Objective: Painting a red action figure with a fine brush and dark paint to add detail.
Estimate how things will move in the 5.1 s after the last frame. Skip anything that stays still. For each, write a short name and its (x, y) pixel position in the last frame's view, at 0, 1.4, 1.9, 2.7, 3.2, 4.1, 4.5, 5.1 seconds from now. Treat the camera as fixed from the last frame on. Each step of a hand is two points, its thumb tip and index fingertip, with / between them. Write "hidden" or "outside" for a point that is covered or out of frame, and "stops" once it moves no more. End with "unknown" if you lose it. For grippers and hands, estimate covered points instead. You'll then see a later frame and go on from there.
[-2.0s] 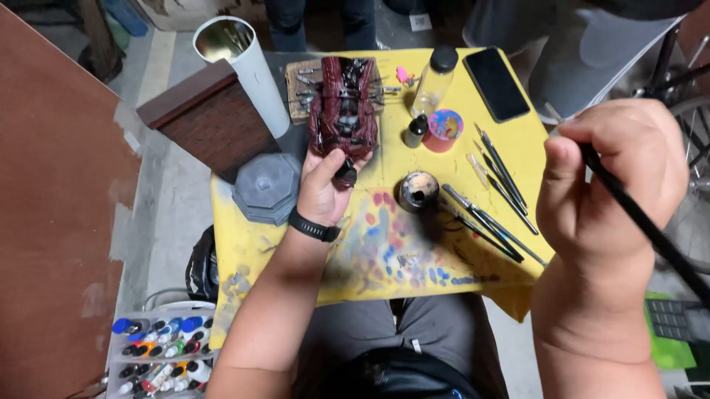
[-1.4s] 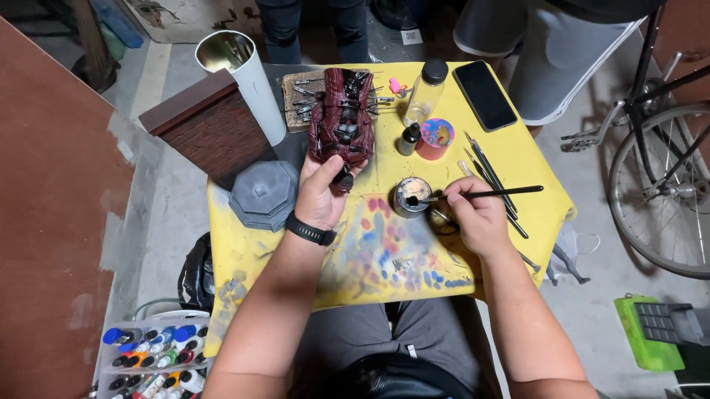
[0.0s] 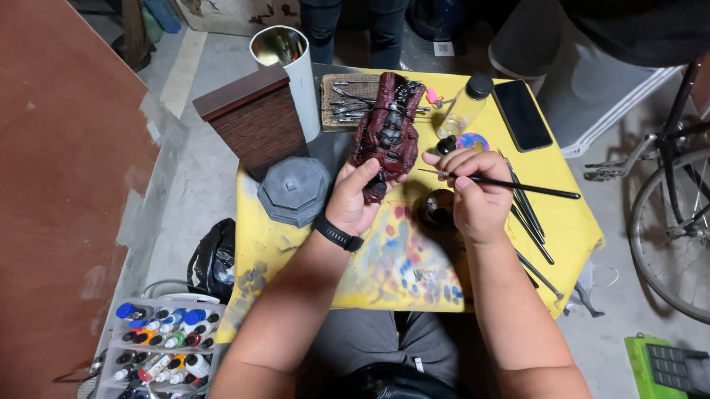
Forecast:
fine black-handled paintbrush: (501, 183) (489, 196) (490, 195) (490, 195) (490, 195) (491, 194) (492, 192) (525, 210)
right hand: (456, 176)/(459, 174) (438, 182)/(446, 183) (438, 182)/(444, 182) (438, 182)/(446, 183) (438, 182)/(445, 182) (439, 180)/(446, 182) (443, 176)/(449, 178) (487, 201)/(486, 200)

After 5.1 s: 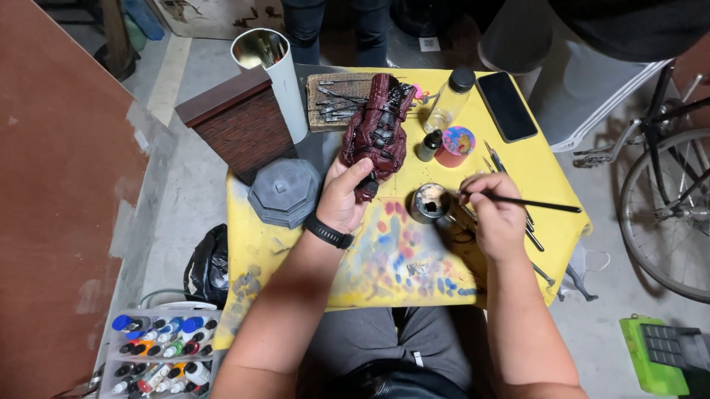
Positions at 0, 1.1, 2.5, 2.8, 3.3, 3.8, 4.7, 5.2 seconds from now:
fine black-handled paintbrush: (511, 201) (501, 197) (477, 182) stops
left hand: (371, 156)/(365, 138) (374, 154)/(370, 138) (380, 157)/(379, 152) stops
right hand: (475, 193)/(474, 193) (453, 189)/(458, 187) (431, 178)/(435, 179) stops

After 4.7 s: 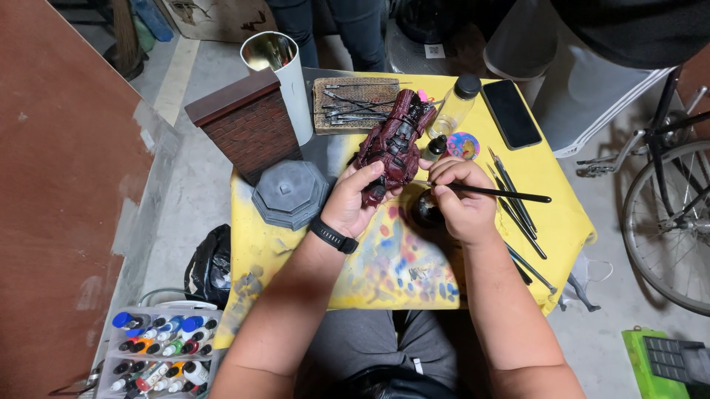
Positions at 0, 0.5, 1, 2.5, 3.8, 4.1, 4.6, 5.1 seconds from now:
fine black-handled paintbrush: (481, 191) (481, 190) (481, 190) (525, 202) (508, 225) (512, 213) (485, 207) (497, 206)
left hand: (385, 161)/(384, 154) (384, 161)/(384, 155) (385, 161)/(384, 155) (384, 159)/(382, 150) (380, 168)/(375, 138) (379, 174)/(375, 141) (379, 177)/(369, 131) (386, 179)/(375, 135)
right hand: (433, 183)/(438, 183) (433, 182)/(438, 183) (434, 183)/(438, 184) (481, 191)/(481, 190) (475, 213)/(477, 208) (477, 199)/(483, 196) (448, 182)/(454, 178) (468, 186)/(452, 178)

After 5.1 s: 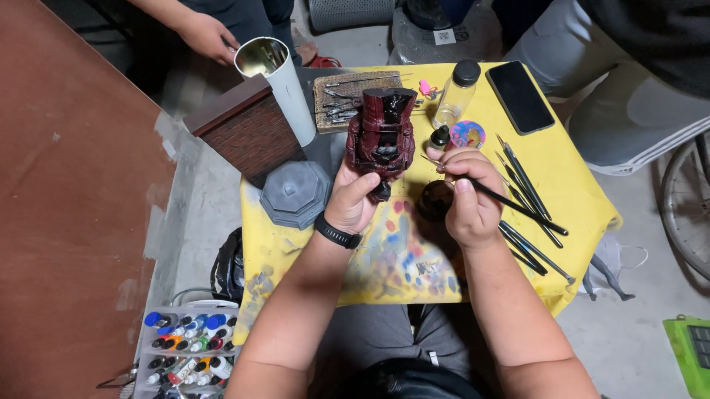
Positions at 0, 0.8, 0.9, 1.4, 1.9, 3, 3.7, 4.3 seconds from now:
fine black-handled paintbrush: (495, 196) (475, 201) (474, 201) (473, 200) (474, 199) (476, 201) (475, 199) (508, 193)
right hand: (463, 177)/(447, 170) (441, 178)/(437, 174) (440, 178)/(436, 174) (438, 177)/(434, 173) (439, 176)/(434, 173) (436, 179)/(434, 177) (441, 175)/(437, 172) (473, 176)/(462, 175)

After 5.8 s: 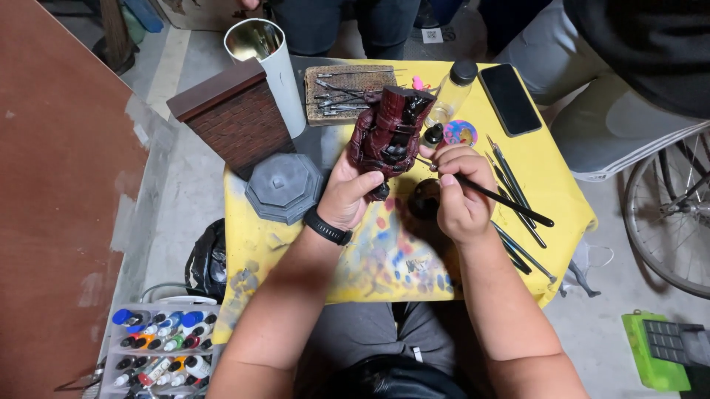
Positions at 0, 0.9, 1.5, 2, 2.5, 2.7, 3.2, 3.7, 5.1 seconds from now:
fine black-handled paintbrush: (486, 192) (476, 194) (476, 195) (478, 197) (482, 192) (516, 195) (497, 211) (513, 214) (477, 197)
right hand: (447, 171)/(442, 169) (439, 172)/(436, 172) (438, 175)/(435, 174) (436, 175)/(434, 176) (440, 174)/(437, 175) (477, 181)/(468, 179) (465, 206)/(460, 204) (479, 200)/(474, 202) (440, 171)/(441, 170)

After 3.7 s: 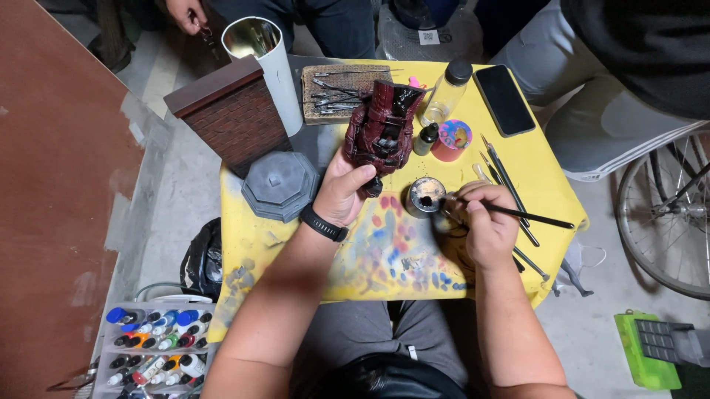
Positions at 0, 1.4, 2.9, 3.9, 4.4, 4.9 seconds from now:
fine black-handled paintbrush: (507, 212) (471, 193) (466, 196) (517, 187) (487, 170) (460, 146)
left hand: (378, 167)/(366, 130) (379, 171)/(369, 132) (382, 169)/(374, 128) (375, 167)/(367, 128) (377, 169)/(371, 127) (383, 176)/(382, 126)
right hand: (474, 198)/(469, 199) (435, 168)/(436, 167) (431, 168)/(433, 168) (479, 165)/(479, 165) (471, 137)/(470, 130) (424, 139)/(439, 125)

